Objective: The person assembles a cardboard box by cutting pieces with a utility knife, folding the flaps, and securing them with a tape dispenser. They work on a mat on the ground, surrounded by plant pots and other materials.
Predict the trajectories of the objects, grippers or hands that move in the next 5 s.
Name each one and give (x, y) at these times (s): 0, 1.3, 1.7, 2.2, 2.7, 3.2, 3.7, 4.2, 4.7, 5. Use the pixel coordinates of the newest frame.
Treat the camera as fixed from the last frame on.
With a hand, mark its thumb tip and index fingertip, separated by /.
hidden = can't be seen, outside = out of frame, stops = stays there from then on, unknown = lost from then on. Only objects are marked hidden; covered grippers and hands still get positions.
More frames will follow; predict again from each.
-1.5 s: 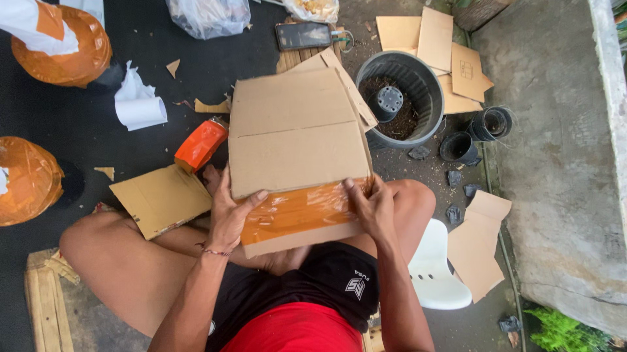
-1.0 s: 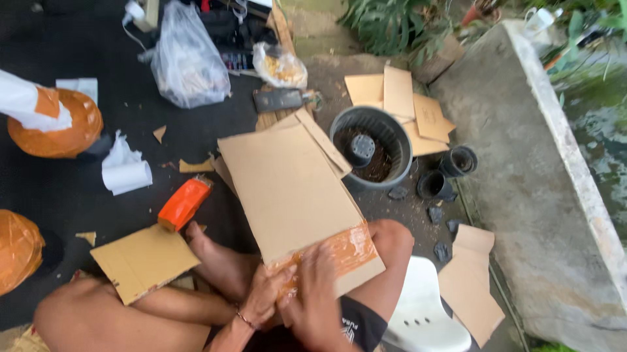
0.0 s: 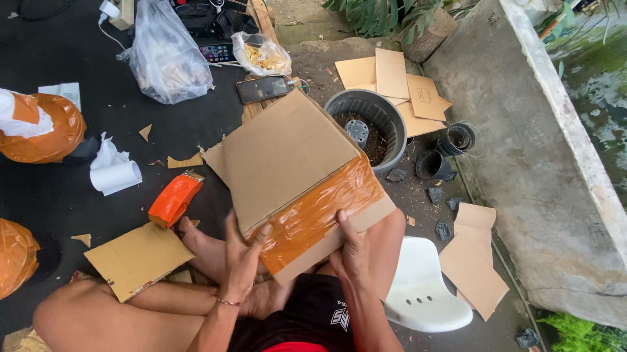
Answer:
cardboard box with orange tape: (302, 184) (274, 233) (283, 213) (278, 230) (251, 226) (256, 238) (256, 252) (175, 244) (223, 212) (252, 190)
left hand: (264, 226)/(244, 205) (240, 281)/(229, 278) (262, 317)/(257, 266) (284, 280)/(276, 199) (285, 289)/(266, 207) (295, 285)/(264, 189) (295, 283)/(267, 204) (69, 233)/outside (76, 206)/(109, 199) (174, 198)/(178, 207)
right hand: (344, 215)/(346, 195) (330, 239)/(307, 226) (314, 245)/(307, 238) (313, 278)/(298, 256) (322, 265)/(305, 238) (318, 251)/(299, 233) (309, 270)/(285, 251) (303, 311)/(279, 298) (267, 249)/(240, 224) (311, 181)/(317, 161)

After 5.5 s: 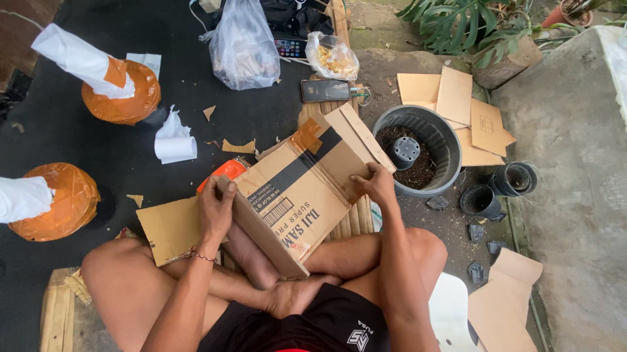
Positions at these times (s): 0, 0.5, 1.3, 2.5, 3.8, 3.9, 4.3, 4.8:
cardboard box with orange tape: (299, 196) (291, 201) (297, 186) (303, 186) (316, 177) (315, 175) (312, 175) (308, 174)
left hand: (235, 183)/(229, 187) (257, 167)/(246, 168) (238, 172)/(248, 183) (239, 188)/(245, 176) (286, 208)/(303, 155) (285, 208)/(303, 154) (283, 206)/(305, 153) (280, 203)/(305, 150)
right hand: (349, 177)/(358, 172) (324, 228)/(323, 213) (322, 225)/(320, 204) (336, 226)/(364, 202) (350, 194)/(356, 176) (352, 194)/(356, 176) (356, 190)/(352, 178) (352, 190)/(345, 183)

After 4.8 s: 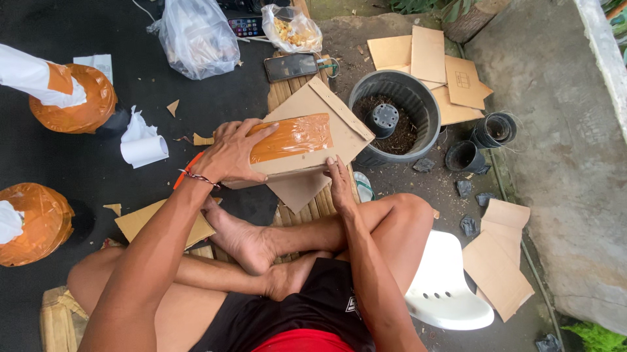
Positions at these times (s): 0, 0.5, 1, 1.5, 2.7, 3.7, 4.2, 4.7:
cardboard box with orange tape: (284, 151) (284, 149) (288, 163) (348, 147) (359, 131) (351, 133) (347, 127) (354, 114)
red utility knife: hidden hidden hidden hidden (146, 198) (182, 203) (266, 145) (297, 120)
small square yellow-brown cardboard piece: (162, 224) (162, 224) (162, 224) (151, 212) (121, 226) (147, 207) (154, 200) (154, 200)
left hand: (261, 182)/(276, 125) (261, 181)/(277, 126) (253, 133)/(255, 118) (176, 197)/(156, 187) (151, 265)/(146, 258) (189, 219)/(182, 214) (252, 158)/(267, 152) (285, 127)/(289, 140)
right hand: (331, 160)/(324, 154) (328, 156)/(330, 149) (345, 156)/(343, 154) (434, 169)/(435, 164) (153, 198)/(138, 237) (312, 107)/(317, 105) (312, 105)/(316, 104) (308, 102)/(311, 102)

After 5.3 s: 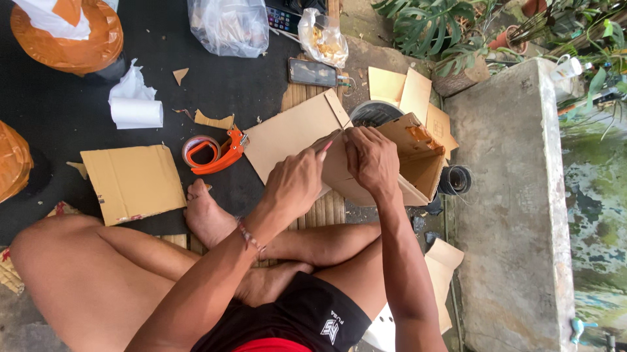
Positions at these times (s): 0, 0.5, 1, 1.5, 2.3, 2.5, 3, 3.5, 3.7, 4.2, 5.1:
red utility knife: (327, 146) (323, 142) (327, 142) (324, 144) (315, 154) (320, 150) (311, 159) (303, 169) (314, 152) (308, 161) (304, 159)
left hand: (321, 151)/(312, 167) (318, 147)/(309, 165) (321, 145)/(311, 161) (320, 146)/(308, 162) (314, 157)/(304, 169) (315, 155)/(309, 168) (308, 164)/(300, 173) (305, 170)/(294, 179) (312, 160)/(302, 168) (307, 167)/(296, 174) (302, 166)/(293, 174)

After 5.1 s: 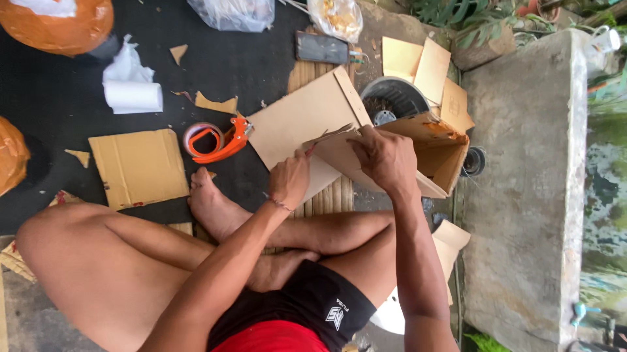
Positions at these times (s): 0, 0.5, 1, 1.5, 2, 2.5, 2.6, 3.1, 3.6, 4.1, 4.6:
cardboard box with orange tape: (394, 156) (393, 155) (392, 157) (390, 163) (410, 186) (335, 163) (331, 160) (322, 157) (320, 156) (349, 152) (332, 159)
red utility knife: (309, 150) (303, 154) (297, 163) (287, 181) (265, 177) (281, 199) stops
left hand: (307, 156)/(297, 163) (302, 160)/(294, 164) (295, 165)/(287, 171) (286, 186)/(277, 190) (268, 185)/(255, 174) (295, 178)/(302, 162) (288, 179)/(289, 153) (299, 158)/(273, 123) (326, 163)/(292, 125) (336, 175)/(316, 142) (304, 154)/(288, 138)
right hand: (350, 144)/(362, 141) (351, 142)/(361, 137) (349, 147)/(364, 146) (349, 153)/(362, 149) (367, 174)/(379, 174) (288, 230)/(297, 200) (283, 235)/(291, 202) (369, 173)/(369, 166) (345, 164)/(352, 149) (338, 185)/(372, 143) (314, 194)/(343, 146)

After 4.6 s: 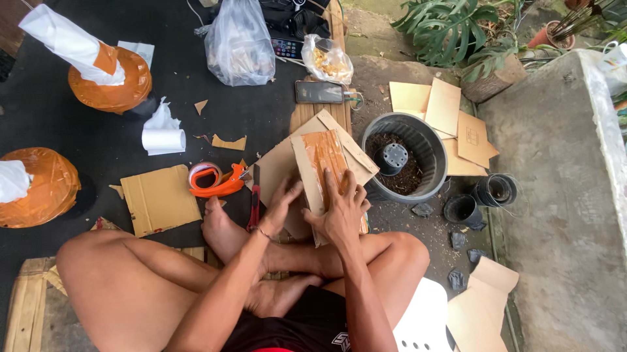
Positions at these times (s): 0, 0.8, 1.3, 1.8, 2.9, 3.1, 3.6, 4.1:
cardboard box with orange tape: (323, 184) (311, 170) (311, 167) (320, 161) (319, 162) (318, 163) (318, 163) (331, 176)
left hand: (297, 180)/(288, 170) (276, 179)/(261, 154) (279, 179)/(272, 156) (294, 167)/(293, 150) (294, 185)/(290, 158) (310, 198)/(324, 142) (302, 196)/(328, 135) (301, 208)/(295, 152)
right hand: (305, 215)/(327, 169) (330, 200)/(363, 171) (338, 197)/(344, 189) (346, 192)/(353, 188) (365, 187)/(352, 195) (363, 187)/(351, 195) (345, 195)/(348, 184) (322, 218)/(325, 204)

